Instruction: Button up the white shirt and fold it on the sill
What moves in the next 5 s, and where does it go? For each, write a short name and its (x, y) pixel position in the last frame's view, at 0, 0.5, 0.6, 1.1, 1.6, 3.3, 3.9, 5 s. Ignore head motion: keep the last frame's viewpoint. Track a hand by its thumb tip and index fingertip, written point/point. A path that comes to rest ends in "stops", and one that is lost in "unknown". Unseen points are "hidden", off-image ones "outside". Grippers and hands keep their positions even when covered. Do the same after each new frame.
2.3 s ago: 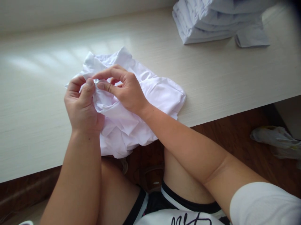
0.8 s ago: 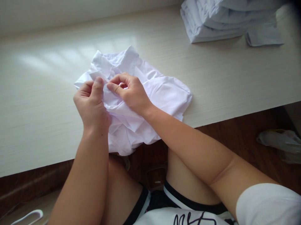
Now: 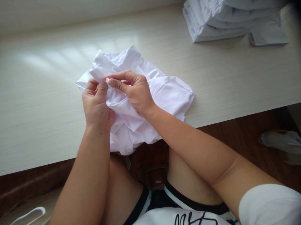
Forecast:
left hand: (106, 76)/(105, 83) (107, 78)/(107, 87) (108, 77)/(108, 86) (108, 77)/(111, 81) (110, 79)/(114, 83) (117, 80)/(113, 83) (118, 81)/(114, 86) (114, 82)/(111, 86)
right hand: (103, 79)/(106, 80) (102, 79)/(112, 85) (102, 78)/(112, 84) (104, 74)/(116, 81) (105, 77)/(116, 78) (117, 73)/(122, 80) (115, 75)/(124, 85) (108, 83)/(118, 88)

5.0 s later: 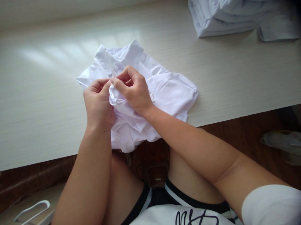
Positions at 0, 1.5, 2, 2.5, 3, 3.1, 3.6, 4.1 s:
white button-up shirt: (128, 109) (129, 110) (132, 105) stops
left hand: (116, 78)/(113, 82) (112, 80)/(111, 86) (122, 82)/(116, 80) (124, 80)/(122, 83) (124, 82)/(120, 88) (123, 81)/(119, 88) (123, 80)/(117, 88) (119, 81)/(118, 88)
right hand: (110, 78)/(120, 84) (112, 82)/(114, 83) (111, 74)/(120, 83) (116, 76)/(121, 80) (115, 75)/(120, 83) (115, 76)/(120, 84) (111, 73)/(121, 84) (109, 70)/(120, 83)

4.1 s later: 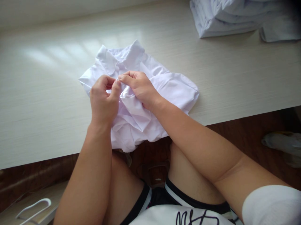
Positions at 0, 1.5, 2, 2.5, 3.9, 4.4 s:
left hand: (121, 81)/(119, 88) (112, 77)/(113, 85) (109, 75)/(112, 85) (108, 73)/(110, 87) (107, 74)/(109, 88) (105, 71)/(110, 90)
right hand: (111, 71)/(121, 83) (113, 71)/(123, 78) (113, 70)/(120, 76) (111, 69)/(116, 76) (109, 70)/(115, 77) (108, 70)/(116, 80)

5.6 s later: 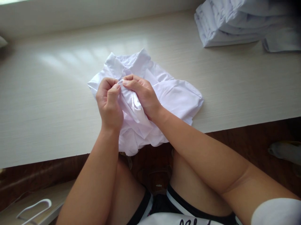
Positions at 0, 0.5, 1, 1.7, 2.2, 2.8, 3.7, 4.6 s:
left hand: (117, 80)/(120, 92) (117, 81)/(119, 93) (117, 80)/(120, 92) (117, 81)/(120, 91) (117, 81)/(115, 87) (127, 83)/(122, 85) (124, 87)/(125, 87) (127, 82)/(125, 83)
right hand: (116, 75)/(124, 85) (117, 74)/(124, 85) (116, 72)/(124, 84) (116, 73)/(124, 83) (118, 74)/(125, 84) (124, 72)/(132, 85) (126, 82)/(128, 90) (124, 77)/(128, 87)

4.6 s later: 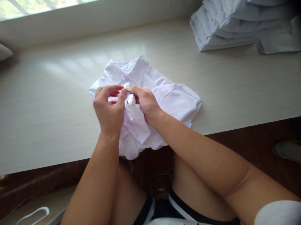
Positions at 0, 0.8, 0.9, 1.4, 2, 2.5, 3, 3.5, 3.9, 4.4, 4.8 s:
right hand: (123, 83)/(128, 92) (124, 87)/(129, 94) (124, 87)/(129, 94) (124, 89)/(128, 94) (125, 87)/(127, 92) (125, 86)/(127, 92) (124, 85)/(126, 90) (125, 85)/(126, 90) (124, 83)/(126, 91) (122, 82)/(125, 90) (121, 83)/(128, 90)

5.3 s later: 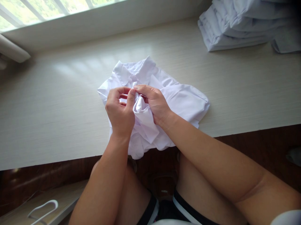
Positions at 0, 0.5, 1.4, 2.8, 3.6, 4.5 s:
right hand: (132, 83)/(137, 91) (130, 84)/(136, 93) (132, 84)/(137, 92) (130, 79)/(139, 92) (136, 89)/(141, 89) (131, 80)/(138, 89)

